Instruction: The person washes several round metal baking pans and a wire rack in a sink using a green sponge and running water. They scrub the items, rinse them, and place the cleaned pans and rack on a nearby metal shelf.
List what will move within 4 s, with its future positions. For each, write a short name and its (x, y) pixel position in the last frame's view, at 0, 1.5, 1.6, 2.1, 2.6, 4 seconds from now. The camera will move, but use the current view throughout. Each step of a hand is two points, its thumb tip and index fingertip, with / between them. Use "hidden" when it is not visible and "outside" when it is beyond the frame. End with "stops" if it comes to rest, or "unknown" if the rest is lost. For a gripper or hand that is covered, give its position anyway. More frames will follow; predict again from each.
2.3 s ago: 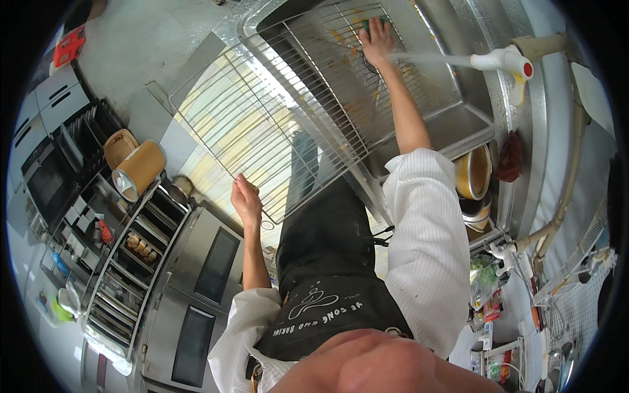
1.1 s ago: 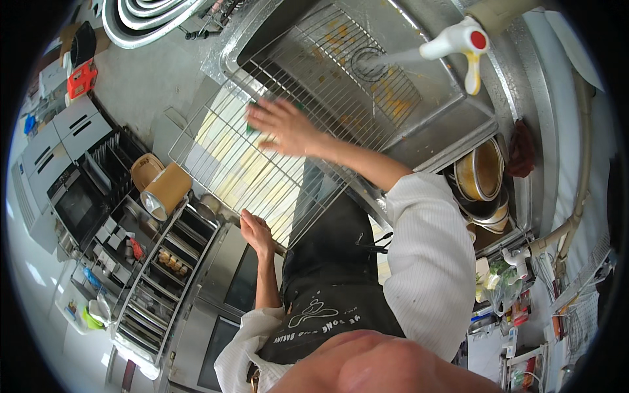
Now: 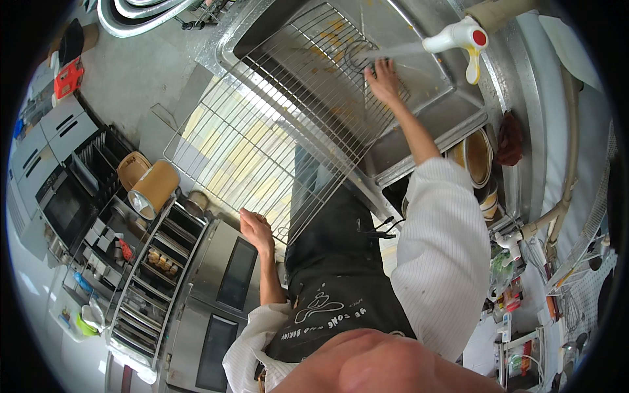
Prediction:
metal wire rack: (283, 118) (300, 114) (304, 106) (313, 99) (311, 99) (262, 130)
green sponge: (379, 67) (419, 68) stops
white tap with yellow lever: (473, 53) (473, 53) (473, 53) (452, 36) (464, 60) (464, 60)
left hand: (239, 212)/(255, 222) (251, 198)/(263, 205) (252, 191)/(265, 198) (244, 182)/(255, 188) (246, 162)/(259, 170) (205, 204)/(224, 206)
right hand: (365, 70)/(376, 55) (347, 32)/(347, 30) (356, 34)/(368, 27) (428, 47)/(423, 39) (413, 69)/(411, 43) (400, 79)/(400, 83)

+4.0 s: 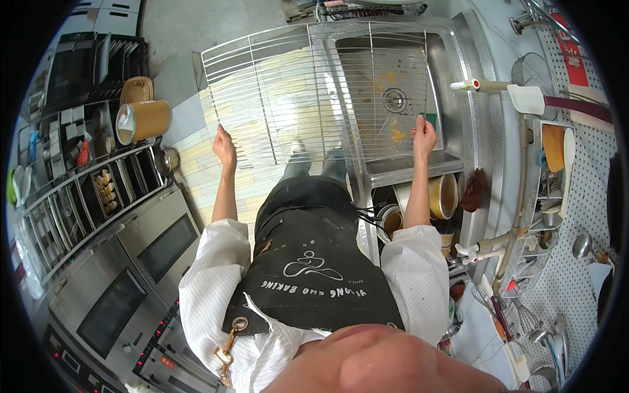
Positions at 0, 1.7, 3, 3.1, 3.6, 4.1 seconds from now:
metal wire rack: (316, 96) (112, 184) (71, 219) (70, 218) (70, 207) (54, 213)
left hand: (221, 125)/(231, 140) (140, 225)/(144, 222) (89, 231)/(91, 225) (85, 228)/(87, 222) (60, 197)/(62, 197) (56, 213)/(58, 210)
right hand: (419, 118)/(415, 123) (95, 124)/(100, 121) (55, 205)/(56, 215) (55, 206)/(57, 215) (74, 187)/(76, 190) (104, 131)/(106, 131)

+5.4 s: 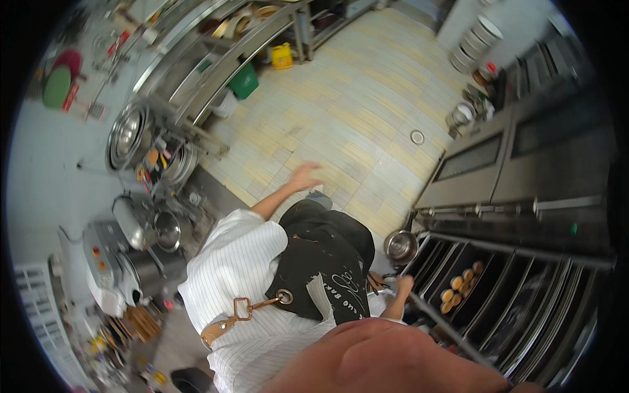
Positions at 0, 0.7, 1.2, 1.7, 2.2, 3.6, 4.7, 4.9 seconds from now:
left hand: (323, 183)/(321, 167) (288, 117)/(288, 110) (231, 140)/(235, 146) (205, 98)/(220, 96) (166, 96)/(174, 95) (198, 86)/(196, 90) (183, 105)/(183, 105) (178, 105)/(179, 103)
right hand: (397, 276)/(403, 277) (348, 117)/(349, 117) (328, 66)/(335, 66) (229, 60)/(238, 47) (194, 99)/(205, 86) (213, 94)/(218, 101) (240, 68)/(239, 65) (300, 86)/(305, 89)

